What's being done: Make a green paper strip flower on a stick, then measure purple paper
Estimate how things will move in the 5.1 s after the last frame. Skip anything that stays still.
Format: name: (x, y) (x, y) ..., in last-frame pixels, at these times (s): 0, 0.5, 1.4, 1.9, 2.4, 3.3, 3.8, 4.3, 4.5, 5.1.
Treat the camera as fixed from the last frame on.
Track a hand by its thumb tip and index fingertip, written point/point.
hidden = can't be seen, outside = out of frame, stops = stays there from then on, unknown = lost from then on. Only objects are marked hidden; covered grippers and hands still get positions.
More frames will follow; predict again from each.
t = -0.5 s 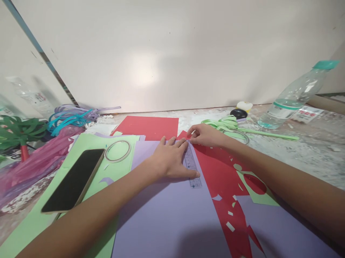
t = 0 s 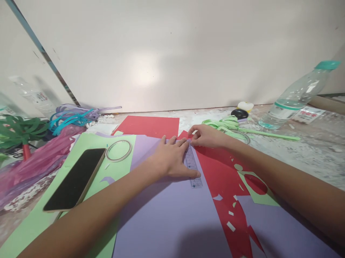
clear plastic ruler: (192, 165) (192, 164) (192, 164) (192, 164) (192, 163) (193, 163) (192, 163) (192, 163) (193, 166) (200, 158)
large purple paper sheet: (169, 204) (169, 204) (169, 204) (169, 204) (169, 204) (169, 204) (169, 204) (169, 204) (169, 204) (175, 188)
narrow purple paper strip: (191, 142) (191, 142) (192, 147) (193, 151) (195, 153) (196, 151) (193, 151) (197, 150) (201, 150) (209, 149)
left hand: (201, 175)/(192, 145) (202, 175)/(192, 146) (203, 175)/(190, 150) (203, 175)/(191, 149) (203, 176)/(190, 148) (205, 176)/(191, 147) (204, 176)/(191, 149) (202, 180)/(189, 146) (204, 200)/(190, 157) (212, 185)/(203, 153)
right hand: (192, 143)/(189, 137) (195, 146)/(190, 139) (197, 152)/(193, 144) (199, 158)/(193, 149) (200, 162)/(195, 152) (202, 164)/(200, 155) (199, 167)/(198, 159) (203, 167)/(205, 161) (203, 168)/(206, 162) (210, 158)/(208, 153)

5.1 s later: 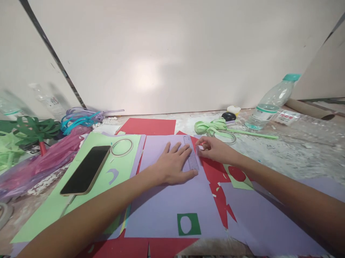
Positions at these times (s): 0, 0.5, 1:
large purple paper sheet: (170, 182) (167, 175) (169, 178)
narrow purple paper strip: (198, 145) (191, 144) (194, 140)
left hand: (199, 174)/(194, 150) (197, 179)/(192, 150) (196, 176)/(195, 160)

